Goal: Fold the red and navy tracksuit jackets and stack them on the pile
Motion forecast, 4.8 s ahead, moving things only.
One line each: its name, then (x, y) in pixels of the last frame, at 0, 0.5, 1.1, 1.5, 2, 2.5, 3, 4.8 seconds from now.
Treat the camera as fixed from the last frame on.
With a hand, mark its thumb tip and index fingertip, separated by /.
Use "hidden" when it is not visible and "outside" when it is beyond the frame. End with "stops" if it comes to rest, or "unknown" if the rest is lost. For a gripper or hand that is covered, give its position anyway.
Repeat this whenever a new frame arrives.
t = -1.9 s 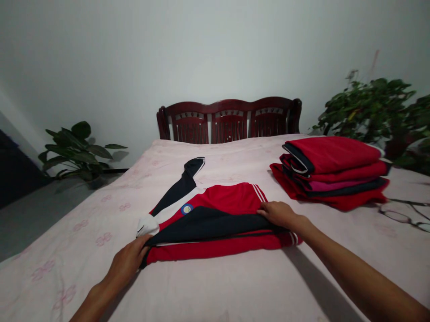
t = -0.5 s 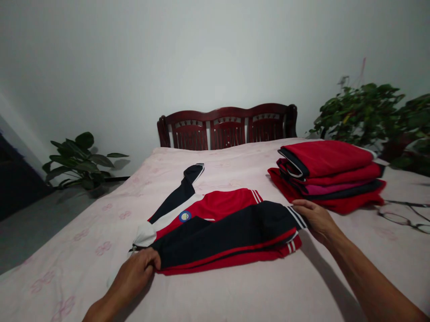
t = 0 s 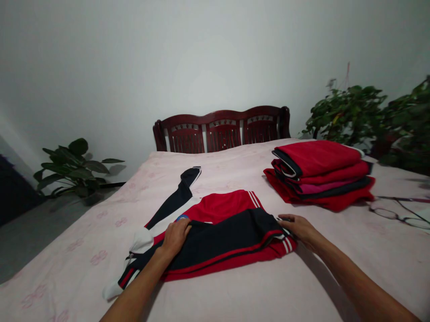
red and navy tracksuit jacket: (212, 235) (211, 235) (212, 234) (212, 235) (211, 240) (212, 253) (211, 246) (212, 243)
left hand: (190, 225)/(191, 221) (175, 229)/(176, 225) (149, 266)/(154, 267) (164, 248)/(162, 243) (161, 252)/(162, 253) (152, 286)/(151, 287) (175, 280)/(184, 259) (179, 227)/(190, 209)
right hand: (277, 219)/(276, 215) (282, 224)/(283, 221) (280, 217)/(278, 207) (254, 226)/(253, 213) (254, 227)/(256, 227) (259, 233)/(263, 236) (256, 225)/(254, 221) (195, 204)/(194, 209)

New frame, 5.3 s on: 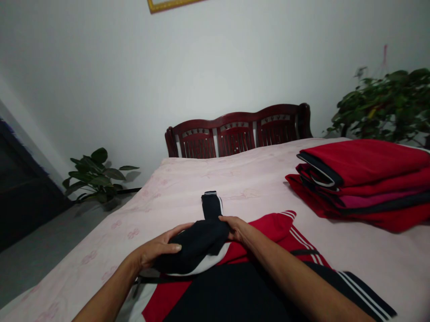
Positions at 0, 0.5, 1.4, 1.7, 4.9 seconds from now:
red and navy tracksuit jacket: (232, 273) (230, 273) (238, 279) (237, 285) (239, 266)
left hand: (181, 249)/(194, 227) (177, 253)/(189, 238) (179, 243)/(183, 233) (177, 255)/(179, 252) (170, 230)/(160, 219)

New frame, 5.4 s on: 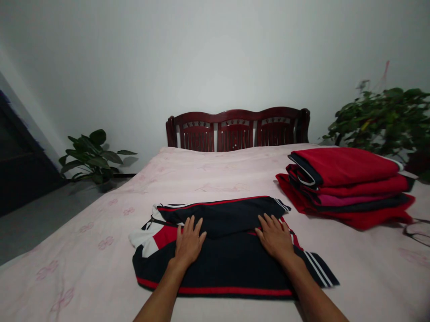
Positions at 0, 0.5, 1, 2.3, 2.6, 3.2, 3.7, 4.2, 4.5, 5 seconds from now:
left hand: (205, 233)/(202, 219) (199, 234)/(198, 221) (199, 234)/(198, 221) (199, 234)/(198, 222) (199, 234)/(198, 222) (199, 234)/(198, 222) (199, 234)/(198, 222) (200, 236)/(206, 223) (203, 237)/(208, 237) (201, 235)/(206, 237)
right hand: (257, 228)/(258, 216) (270, 231)/(269, 220) stops

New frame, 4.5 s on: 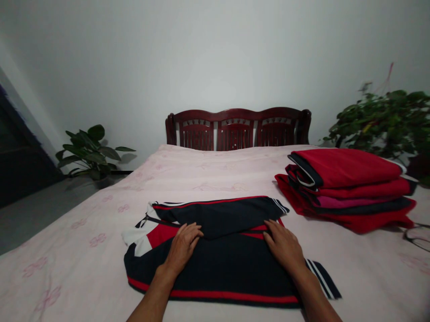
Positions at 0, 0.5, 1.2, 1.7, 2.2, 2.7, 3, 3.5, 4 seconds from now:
left hand: (197, 237)/(204, 237) (196, 235)/(201, 236) (196, 235)/(201, 236) (196, 236)/(201, 236) (201, 236)/(203, 233) (199, 237)/(206, 232) (199, 237)/(204, 235) (198, 237)/(203, 235) (206, 240)/(210, 231)

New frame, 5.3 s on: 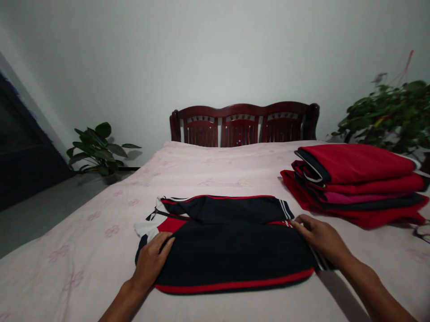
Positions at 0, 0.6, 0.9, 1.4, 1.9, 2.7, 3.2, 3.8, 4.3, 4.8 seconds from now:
red and navy tracksuit jacket: (227, 241) (225, 237) (223, 238) (222, 238) (222, 238) (220, 239) (210, 237) (191, 237) (189, 235) (188, 233)
left hand: (175, 240)/(176, 237) (176, 231)/(179, 227) (193, 248)/(199, 229) (142, 223)/(140, 219) (137, 229)/(140, 230) (262, 224)/(254, 210) (246, 208)/(246, 197) (175, 205)/(178, 207) (167, 246)/(172, 237) (168, 222)/(170, 219)
right hand: (290, 223)/(294, 229) (292, 222)/(291, 226) (278, 231)/(278, 219) (290, 236)/(285, 228) (289, 232)/(286, 227) unknown

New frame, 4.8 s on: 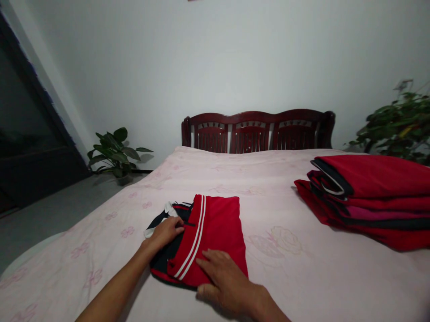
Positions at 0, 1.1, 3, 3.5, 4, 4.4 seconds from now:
red and navy tracksuit jacket: (202, 240) (239, 247) hidden hidden (399, 170) (401, 170)
left hand: (181, 227)/(183, 224) (225, 220)/(236, 218) unknown
right hand: (201, 286)/(196, 258) (239, 210)/(232, 200) unknown

